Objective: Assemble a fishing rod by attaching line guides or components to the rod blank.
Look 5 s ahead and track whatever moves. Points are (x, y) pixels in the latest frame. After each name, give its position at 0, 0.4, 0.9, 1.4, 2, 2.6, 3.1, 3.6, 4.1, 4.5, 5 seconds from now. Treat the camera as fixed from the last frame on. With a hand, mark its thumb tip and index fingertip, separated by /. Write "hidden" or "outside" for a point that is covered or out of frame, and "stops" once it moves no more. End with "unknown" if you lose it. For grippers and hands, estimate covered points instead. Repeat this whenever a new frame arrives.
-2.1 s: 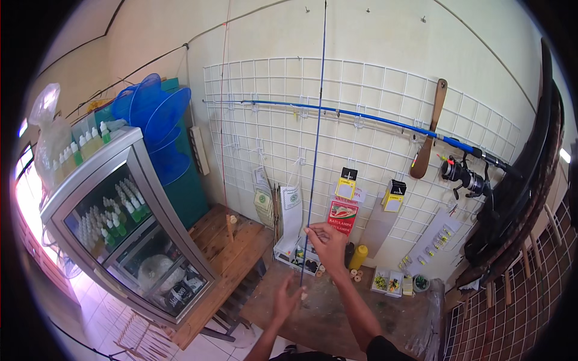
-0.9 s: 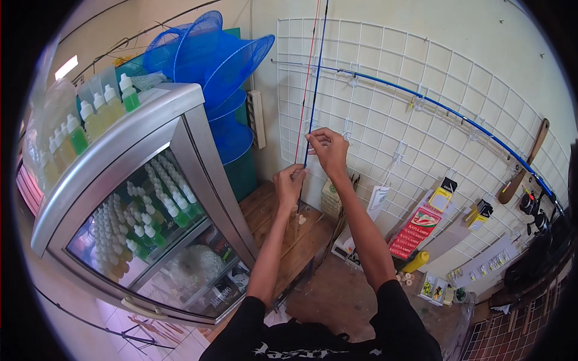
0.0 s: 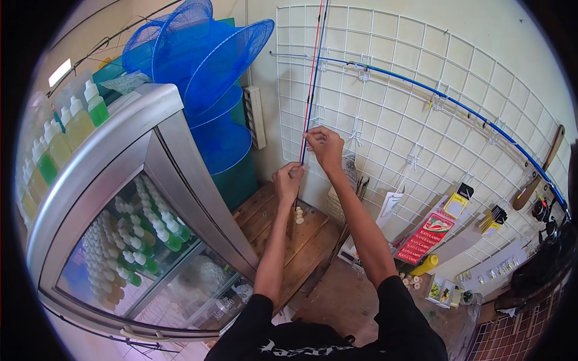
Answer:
thin blue fishing rod with wooden handle: (310, 110) (307, 103) (305, 112) (301, 144) stops
thin yellow fishing rod with wooden handle: hidden hidden hidden hidden hidden hidden hidden hidden (336, 224) (338, 231) (342, 242)
left hand: (303, 167)/(298, 164) (300, 164)/(296, 161) (302, 168)/(293, 160) (318, 207)/(312, 206) (357, 209)/(354, 205) (348, 223)/(344, 222) (344, 223)/(343, 222) (343, 226)/(341, 222) (332, 236)/(334, 231) (334, 243)/(334, 239) (341, 247)/(340, 246)
right hand: (306, 135)/(308, 135) (306, 138)/(306, 134) (318, 166)/(317, 161) (339, 274)/(339, 273) (333, 303)/(337, 296) (334, 304)/(337, 297) (334, 303)/(336, 297) (334, 303)/(336, 298) (336, 301)/(337, 296) (337, 294)/(339, 288) (334, 250)/(337, 245)

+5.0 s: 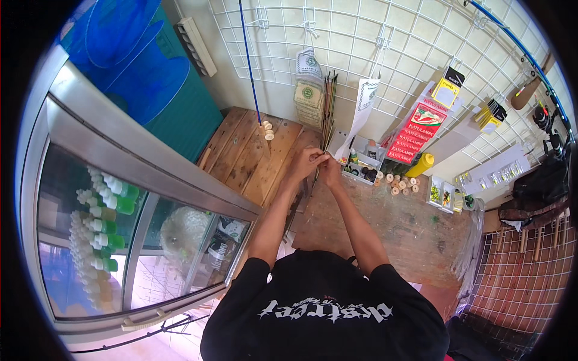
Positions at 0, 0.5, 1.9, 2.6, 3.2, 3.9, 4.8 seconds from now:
thin yellow fishing rod with wooden handle: (324, 149) (315, 141) (317, 126) (326, 110) (356, 105) (407, 91) (496, 90)
left hand: (323, 155)/(322, 154) (303, 161)/(308, 153) (319, 169)/(320, 168) (319, 172)/(319, 170) (318, 182)/(318, 180) (325, 181)/(326, 173) (421, 172)/(422, 158)
right hand: (318, 159)/(320, 154) (313, 148)/(315, 147) (321, 106)/(326, 106) (334, 82)/(334, 82) (387, 38)/(385, 36) (440, 47)/(435, 35) (492, 124)/(489, 100)

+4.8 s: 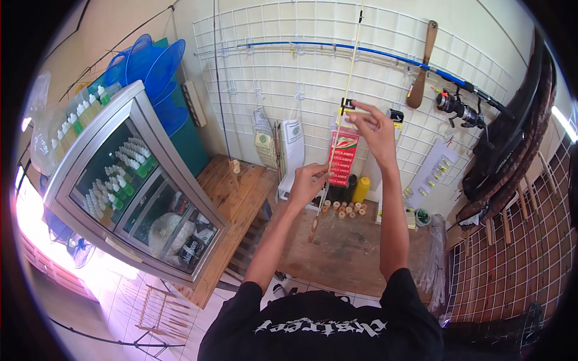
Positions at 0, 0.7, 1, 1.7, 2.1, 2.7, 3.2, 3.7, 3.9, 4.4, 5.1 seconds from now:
thin yellow fishing rod with wooden handle: (346, 95) (365, 136) (358, 147) stops
small wooden spool: hidden hidden hidden hidden hidden hidden (347, 220) (347, 226) (343, 227) (335, 237) (335, 242)
left hand: (329, 175)/(330, 166) (355, 180)/(354, 174) (350, 180)/(348, 172) (339, 218)/(335, 199) (328, 247)/(323, 230) (329, 244)/(325, 230) (329, 243)/(326, 230) (330, 221)/(328, 213) (342, 231)/(343, 219) (335, 242)/(336, 232) (335, 243)/(334, 239)
right hand: (354, 118)/(353, 105) (350, 222)/(352, 212) (338, 249)/(340, 241) (336, 259)/(340, 255) (343, 243)/(347, 238) (354, 215)/(357, 207) (342, 225)/(345, 215) (346, 232)/(352, 224) (342, 235)/(350, 225) (336, 243)/(341, 234) (339, 248)/(341, 242)

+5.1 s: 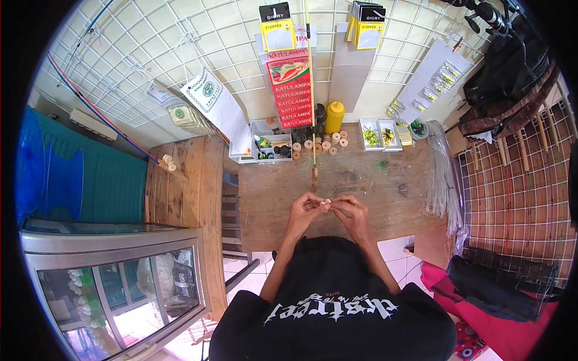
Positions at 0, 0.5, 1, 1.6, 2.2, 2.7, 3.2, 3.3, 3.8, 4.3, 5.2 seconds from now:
left hand: (326, 206)/(323, 200) (329, 204)/(323, 202) (329, 202)/(325, 203) (330, 203)/(325, 204) (331, 201)/(326, 196) (332, 203)/(323, 188) (329, 204)/(323, 192) (329, 204)/(324, 192) (330, 206)/(329, 194) (328, 206)/(326, 194) (320, 214)/(321, 202)
right hand: (334, 210)/(333, 203) (335, 206)/(335, 199) (335, 208)/(337, 200) (338, 208)/(342, 207) (341, 201)/(346, 202) (339, 200)/(339, 193) (336, 201)/(338, 196) (335, 202)/(338, 196) (334, 204)/(341, 200) (338, 200)/(340, 195) (365, 187)/(362, 187)

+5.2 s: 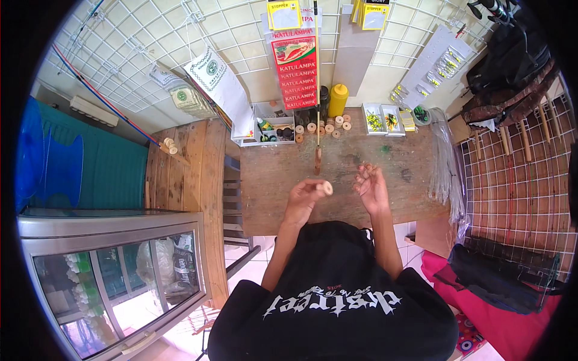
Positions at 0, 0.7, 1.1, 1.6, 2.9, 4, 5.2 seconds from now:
small wooden spool: (325, 188) (318, 188) (332, 189) (339, 191) (351, 183) (346, 185) (250, 147)
left hand: (324, 195)/(325, 184) (312, 194)/(310, 183) (329, 196)/(326, 181) (332, 187)/(333, 183) (338, 188)/(334, 182) (303, 183)/(294, 178) (269, 152)/(253, 144)
right hand: (369, 169)/(366, 169) (362, 180)/(364, 171) (336, 199)/(335, 178) (344, 201)/(340, 183) (351, 186)/(345, 175) (356, 189)/(355, 180) (445, 162)/(437, 165)

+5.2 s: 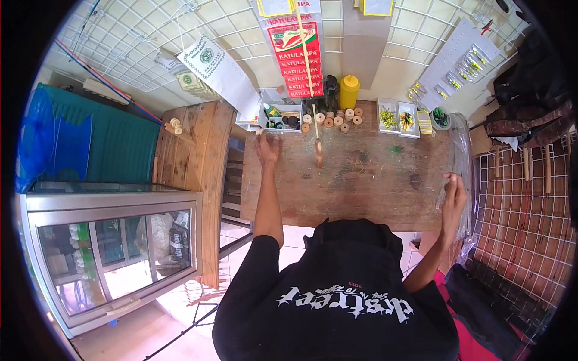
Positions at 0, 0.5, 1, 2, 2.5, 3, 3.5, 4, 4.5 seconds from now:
small wooden spool: (259, 132) (256, 130) (254, 129) (298, 183) (320, 178) (322, 179) (304, 189) (306, 179) (298, 176)
left hand: (277, 139)/(263, 130) (269, 140)/(266, 135) (267, 139)/(260, 128) (304, 203)/(296, 186) (296, 208)/(310, 176) (324, 189)/(321, 171) (296, 188)/(297, 177) (297, 176)/(304, 168) (291, 177)/(292, 167)
right hand: (456, 177)/(446, 178) (411, 180)/(409, 180) (392, 196)/(396, 184) (312, 203)/(307, 187) (323, 186)/(322, 174) (328, 187)/(326, 173) (363, 168)/(359, 169) (363, 169)/(359, 170) (382, 163)/(377, 163)

